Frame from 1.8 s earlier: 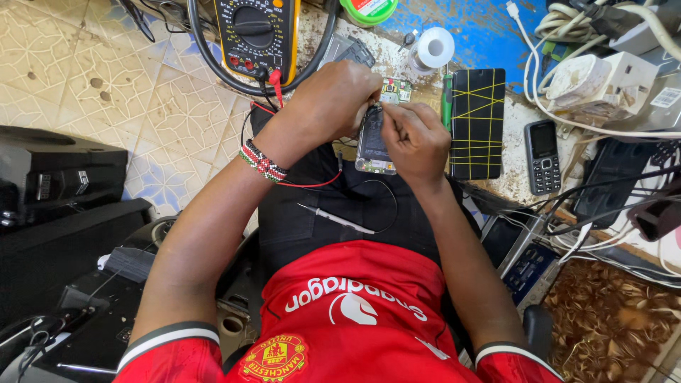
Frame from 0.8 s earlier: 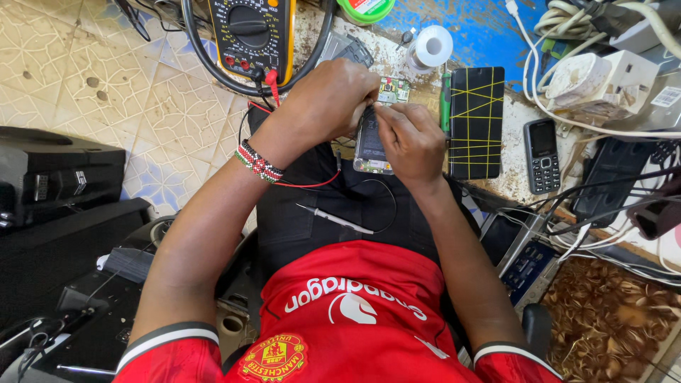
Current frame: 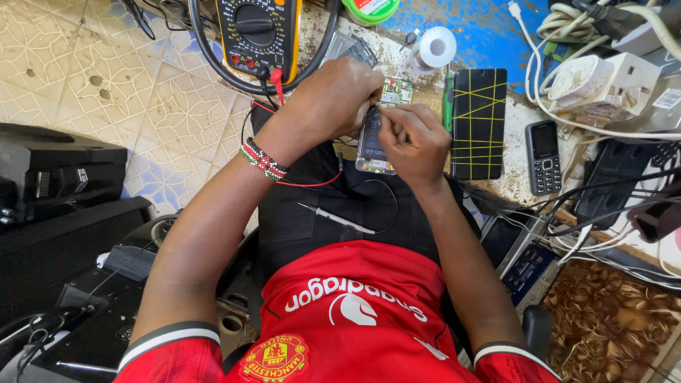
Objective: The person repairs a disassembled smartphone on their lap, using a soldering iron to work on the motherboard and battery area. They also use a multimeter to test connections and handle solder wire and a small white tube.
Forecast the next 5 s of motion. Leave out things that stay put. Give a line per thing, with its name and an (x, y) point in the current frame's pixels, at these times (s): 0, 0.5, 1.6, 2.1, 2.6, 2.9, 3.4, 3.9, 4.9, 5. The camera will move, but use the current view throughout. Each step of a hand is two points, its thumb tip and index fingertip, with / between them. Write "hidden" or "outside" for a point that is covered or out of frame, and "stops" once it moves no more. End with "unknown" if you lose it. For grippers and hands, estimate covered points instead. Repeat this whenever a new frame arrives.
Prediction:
left hand: (368, 98)/(365, 100) (366, 99)/(368, 99) (366, 97)/(370, 98) (370, 98)/(372, 98) (362, 87)/(369, 77) (357, 106)/(356, 105) (351, 107)/(347, 85) (351, 96)/(354, 87) (373, 109)/(366, 93) (372, 109)/(366, 93)
right hand: (384, 112)/(382, 110) (388, 109)/(385, 107) (386, 109)/(385, 105) (395, 105)/(392, 103) (416, 121)/(414, 111) (438, 136)/(435, 121) (422, 134)/(421, 118) (391, 95)/(383, 78) (397, 94)/(390, 91) (408, 97)/(399, 93)

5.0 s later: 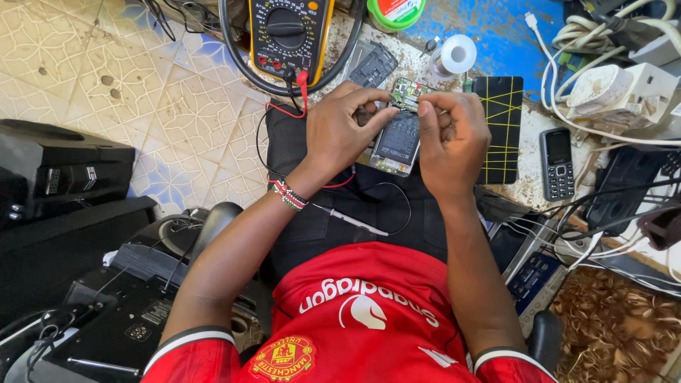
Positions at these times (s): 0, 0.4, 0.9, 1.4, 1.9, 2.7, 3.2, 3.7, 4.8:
small thin metal tool: hidden (432, 118) (433, 116) (431, 116) (429, 117) (466, 45) (454, 51) (453, 46) (459, 46)
left hand: (396, 111)/(389, 96) (386, 111)/(388, 97) (395, 121)/(393, 111) (389, 114)/(388, 107) (387, 110)/(386, 107) (382, 107)/(382, 109) (381, 107)/(381, 109) (381, 107)/(381, 109) (382, 97)/(377, 113)
right hand: (434, 101)/(425, 96) (446, 125)/(440, 120) (447, 123)/(439, 119) (442, 122)/(436, 118) (438, 122)/(434, 118) (477, 58)/(475, 53) (466, 52)/(468, 60) (463, 44)/(473, 57) (452, 117)/(429, 133)

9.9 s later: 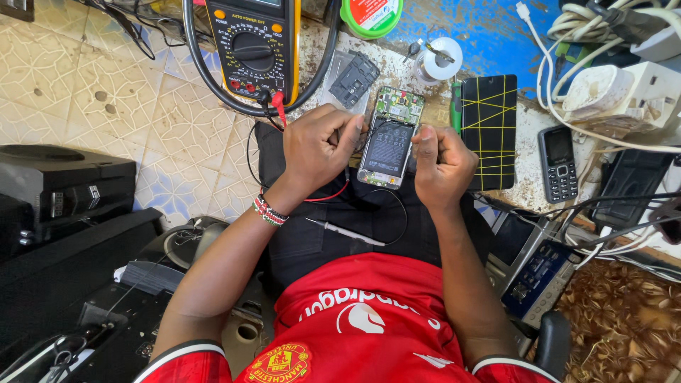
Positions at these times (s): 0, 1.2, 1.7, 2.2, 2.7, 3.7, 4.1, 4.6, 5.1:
thin black wire lead: (376, 124) (376, 124) (376, 124) (376, 124) (376, 124) (382, 127) (382, 128) (390, 121) (390, 122)
left hand: (362, 116)/(356, 135) (362, 115)/(355, 136) (362, 115)/(355, 136) (362, 115)/(355, 137) (362, 114)/(355, 137) (372, 134)/(370, 125) (372, 134)/(367, 129) (379, 129)/(386, 119) (383, 125)/(389, 113)
right hand: (432, 128)/(414, 141) (432, 129)/(414, 142) (432, 129)/(415, 142) (432, 129)/(414, 141) (429, 129)/(413, 140) (404, 131)/(399, 121) (406, 126)/(401, 120) (408, 116)/(404, 111) (410, 120)/(405, 113)

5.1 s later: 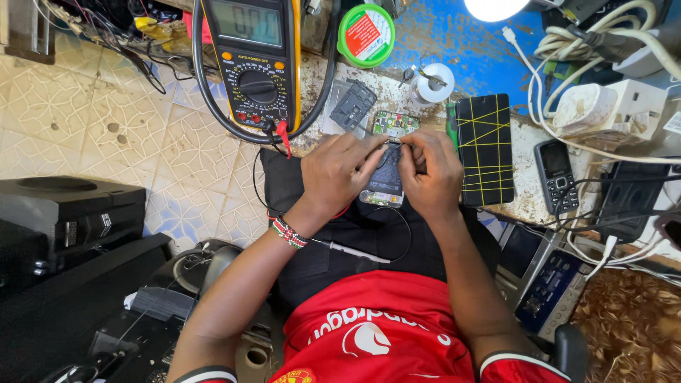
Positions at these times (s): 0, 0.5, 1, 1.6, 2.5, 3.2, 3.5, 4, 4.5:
right hand: (407, 141)/(403, 135) (409, 143)/(404, 137) (408, 142)/(403, 137) (409, 143)/(404, 137) (407, 142)/(403, 136) (404, 142)/(406, 153) (397, 144)/(409, 150) stops

